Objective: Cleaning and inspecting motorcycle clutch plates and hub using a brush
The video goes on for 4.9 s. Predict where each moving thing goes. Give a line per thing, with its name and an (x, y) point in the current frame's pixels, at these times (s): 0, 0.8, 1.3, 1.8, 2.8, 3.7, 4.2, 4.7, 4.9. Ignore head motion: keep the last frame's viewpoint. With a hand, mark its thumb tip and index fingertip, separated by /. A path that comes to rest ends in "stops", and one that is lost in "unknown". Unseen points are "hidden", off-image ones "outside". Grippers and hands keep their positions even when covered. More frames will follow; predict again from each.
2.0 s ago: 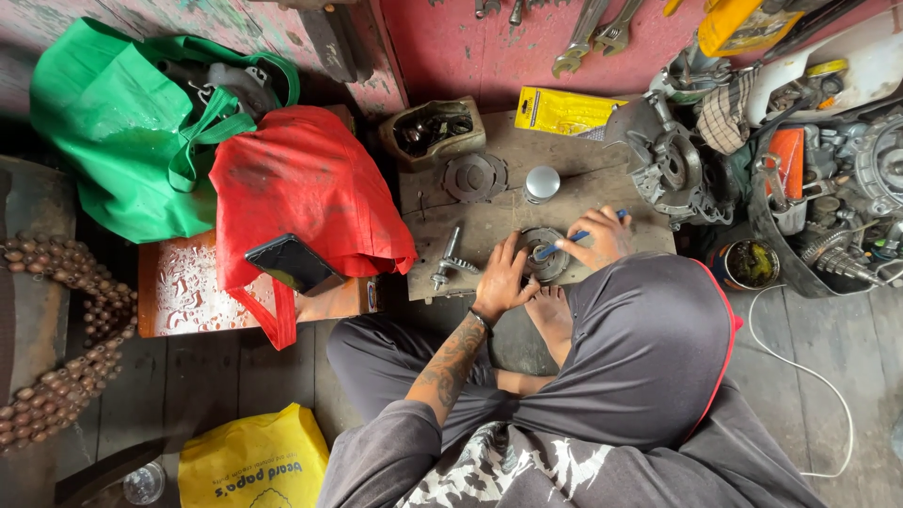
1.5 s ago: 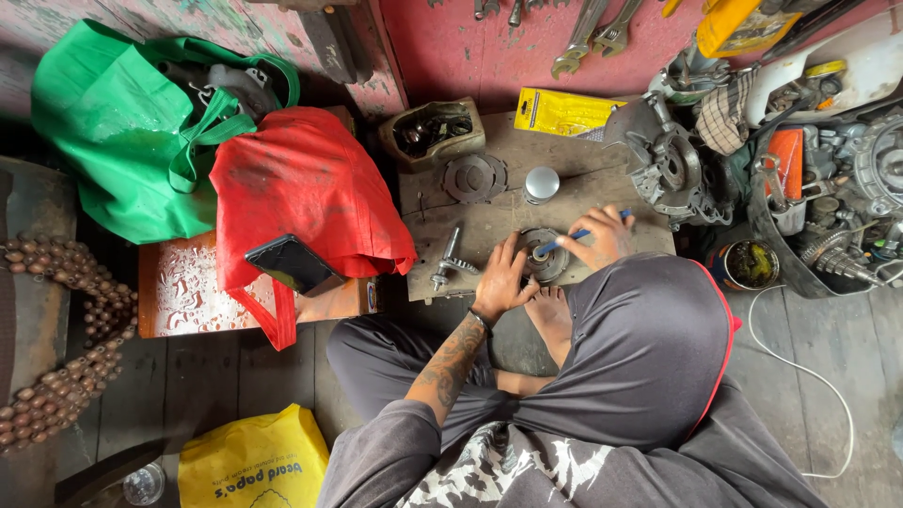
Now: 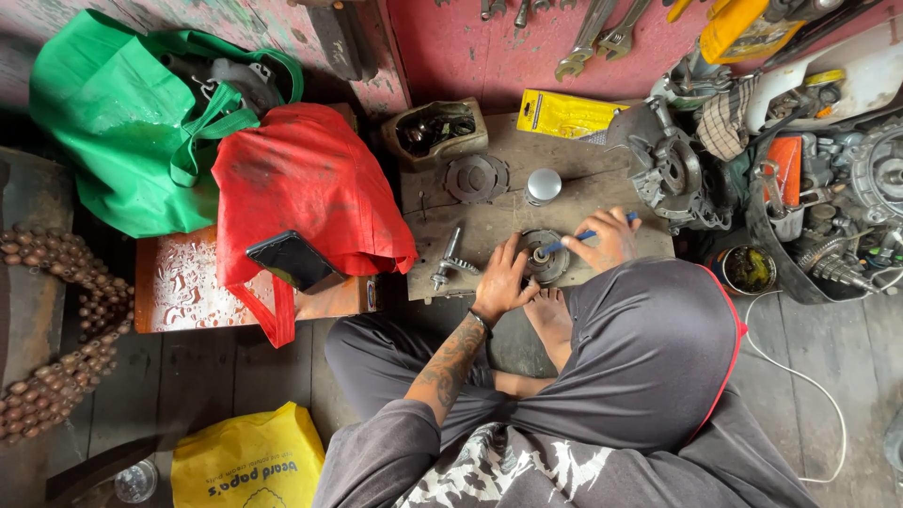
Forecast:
blue-handled wire brush: (587, 234) (584, 236) (583, 238) (586, 247) (579, 252) stops

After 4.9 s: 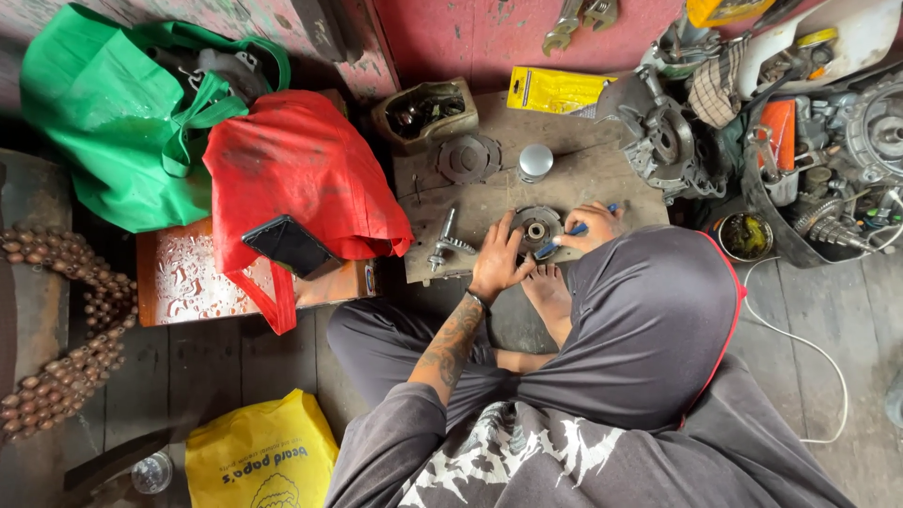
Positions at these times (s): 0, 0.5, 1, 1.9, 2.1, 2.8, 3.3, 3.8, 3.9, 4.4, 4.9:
blue-handled wire brush: (576, 231) (574, 231) (577, 231) (582, 215) (583, 212) (583, 213) (595, 200) (593, 202) (590, 202) stops
left hand: (529, 257)/(522, 230) (528, 258)/(520, 230) (529, 257)/(521, 229) (529, 256)/(520, 229) (530, 257)/(521, 228) (531, 253)/(521, 228) (529, 251)/(524, 227) (528, 252)/(523, 228) (528, 252)/(523, 228) (523, 253)/(519, 224) (511, 251)/(514, 213)
right hand: (556, 231)/(571, 229) (553, 231)/(567, 228) (557, 233)/(570, 231) (559, 217)/(578, 214) (558, 218)/(575, 213) (563, 218)/(576, 217) (568, 202)/(579, 204) (559, 202)/(568, 206) stops

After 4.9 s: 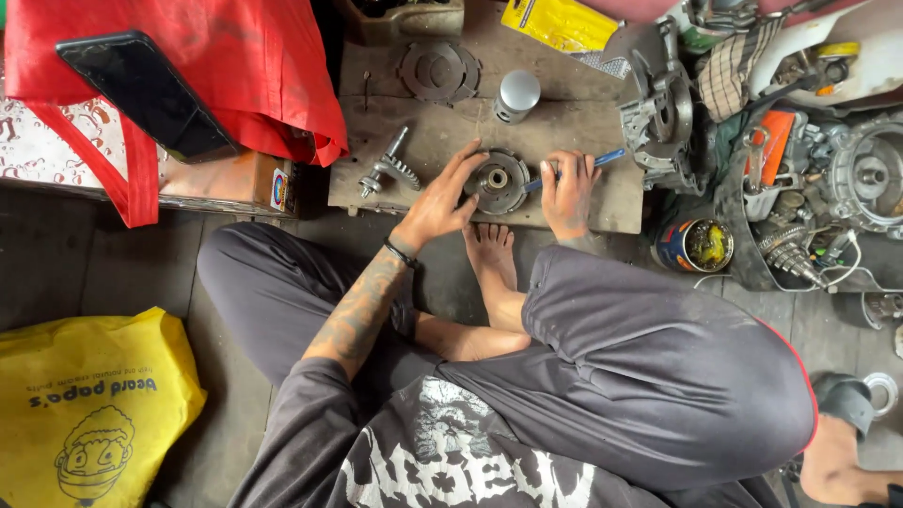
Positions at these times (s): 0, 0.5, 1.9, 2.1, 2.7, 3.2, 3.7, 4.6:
blue-handled wire brush: (574, 171) (588, 168) (572, 167) (575, 163) (580, 143) (558, 179) (557, 178) (578, 143)
left hand: (472, 199)/(488, 152) (488, 210)/(472, 170) (487, 220)/(474, 165) (485, 217)/(473, 164) (487, 228)/(496, 193) stops
right hand: (542, 160)/(548, 158) (542, 170)/(574, 154) (518, 180)/(548, 167) (518, 184)/(549, 166) (530, 173)/(555, 138) (511, 211)/(525, 173) (524, 185)/(523, 179) (548, 157)/(550, 153)

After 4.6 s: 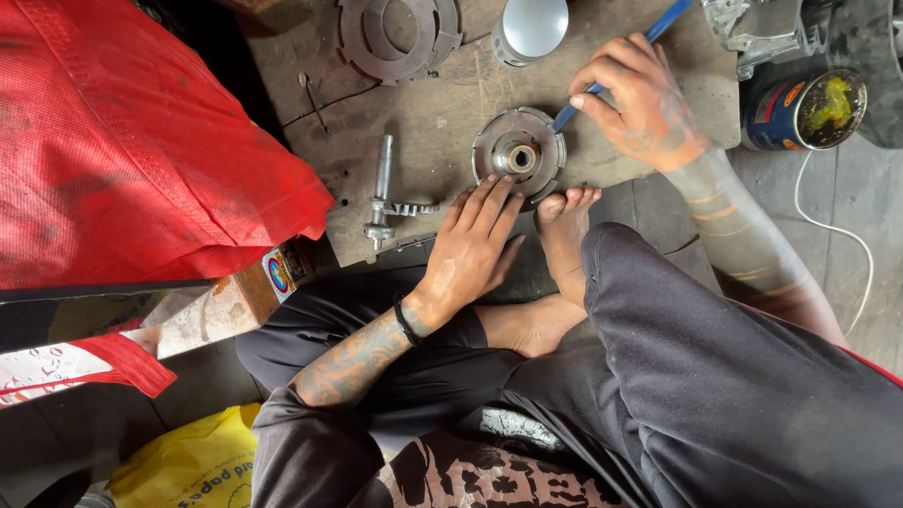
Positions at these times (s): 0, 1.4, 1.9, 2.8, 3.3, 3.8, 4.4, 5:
blue-handled wire brush: (621, 65) (611, 91) (626, 87) (646, 75) (615, 95) (624, 89) (619, 93) (612, 98)
right hand: (577, 100)/(580, 94) (566, 113)/(562, 114) (576, 107)/(573, 105) (589, 93)/(590, 90) (572, 108)/(573, 105) (577, 107)/(576, 102) (572, 108)/(572, 105) (561, 117)/(561, 114)

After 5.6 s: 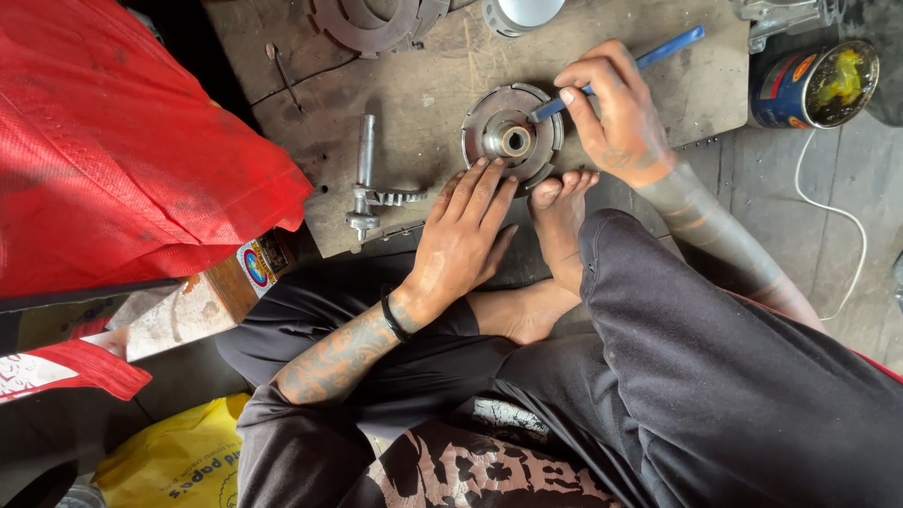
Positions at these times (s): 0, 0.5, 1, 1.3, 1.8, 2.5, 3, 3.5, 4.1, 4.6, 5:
blue-handled wire brush: (617, 75) (639, 66) (618, 75) (621, 74) (625, 68) (683, 64) (679, 72) (675, 92) (741, 105) (711, 147) (714, 125)
round metal clutch hub: (512, 135) (513, 138) (511, 138) (512, 138) (512, 137) (517, 137) (528, 134) (528, 134) (599, 63) (625, 38) (625, 38)
metal shaft with toothed sector gear: (364, 188) (364, 188) (364, 188) (364, 188) (364, 188) (364, 188) (364, 188) (364, 188) (364, 188) (364, 188) (369, 167)
left hand: (511, 228)/(511, 175) (512, 229)/(510, 177) (511, 229)/(509, 177) (511, 228)/(509, 177) (512, 228)/(510, 176) (502, 216)/(515, 187) (505, 220)/(521, 198) (498, 201)/(478, 110) (591, 130)/(575, 36) (479, 170)/(433, 87) (412, 167)/(383, 150)
right hand: (570, 86)/(570, 76) (583, 85)/(584, 70) (569, 94)/(569, 81) (573, 93)/(574, 78) (578, 87)/(578, 71) (679, 94)/(695, 57) (645, 98)/(639, 88) (650, 95)/(630, 94) (702, 109)/(676, 103) (529, 164)/(534, 140) (534, 145)/(538, 137)

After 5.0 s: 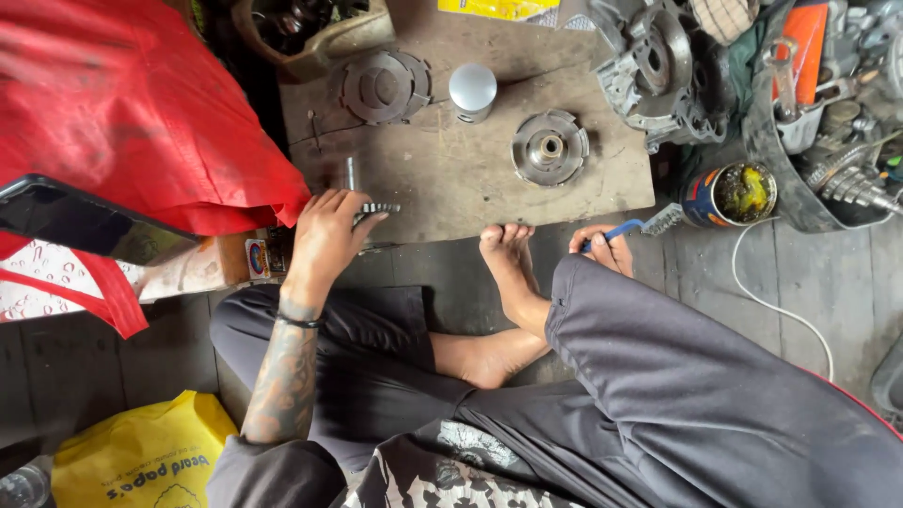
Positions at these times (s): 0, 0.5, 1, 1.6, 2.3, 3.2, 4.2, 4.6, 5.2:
blue-handled wire brush: (631, 227) (622, 242) (600, 230) (582, 230) (524, 211) (473, 205) outside (845, 263) (638, 226)
metal shaft with toothed sector gear: (354, 206) (413, 186) (394, 198) (417, 197) (416, 201) (408, 212) (413, 213) (414, 195) (430, 178)
left hand: (388, 215)/(369, 199) (422, 172)/(415, 173) (402, 209)/(404, 190) (395, 201)/(404, 188) (434, 217)/(402, 173) (427, 224)/(392, 170) (399, 186)/(396, 186) (413, 179)/(394, 179) (451, 145)/(432, 141)
right hand: (497, 228)/(496, 219) (500, 250)/(504, 234) (530, 250)/(523, 242) (564, 243)/(548, 245) (514, 236)/(505, 217) (492, 221)/(469, 204) (891, 331)/(894, 280) (838, 305)/(840, 260) (650, 254)/(644, 224)

